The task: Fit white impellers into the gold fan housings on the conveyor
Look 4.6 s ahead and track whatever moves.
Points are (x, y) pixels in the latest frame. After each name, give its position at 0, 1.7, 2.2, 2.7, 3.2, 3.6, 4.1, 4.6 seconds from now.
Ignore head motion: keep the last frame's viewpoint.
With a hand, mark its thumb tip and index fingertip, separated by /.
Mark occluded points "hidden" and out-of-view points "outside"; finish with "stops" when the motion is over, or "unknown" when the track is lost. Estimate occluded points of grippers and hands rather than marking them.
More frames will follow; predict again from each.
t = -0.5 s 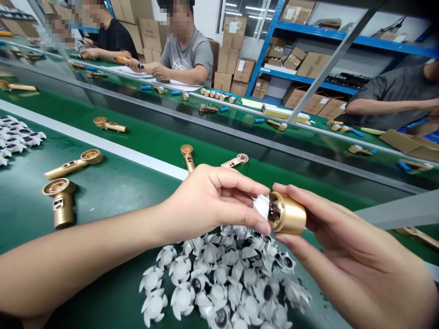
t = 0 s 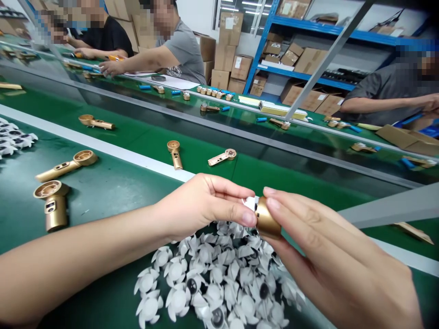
gold fan housing: (269, 218) (285, 200) (232, 167) stops
white plastic impeller: (251, 205) (279, 206) hidden hidden hidden hidden hidden hidden
white plastic impeller: hidden hidden (206, 208) (219, 215) (238, 225) (275, 263) (266, 254) (260, 246)
tiny black washer: hidden hidden hidden hidden (327, 290) (284, 263) hidden hidden
left hand: (260, 223)/(264, 202) (253, 207)/(250, 181) (213, 215)/(207, 215) unknown
right hand: (281, 233)/(270, 206) (262, 199)/(266, 180) (317, 235)/(310, 228) (326, 310)/(309, 305) (333, 296)/(335, 307) (292, 275)/(288, 272) (284, 268)/(278, 262) (286, 281)/(268, 259)

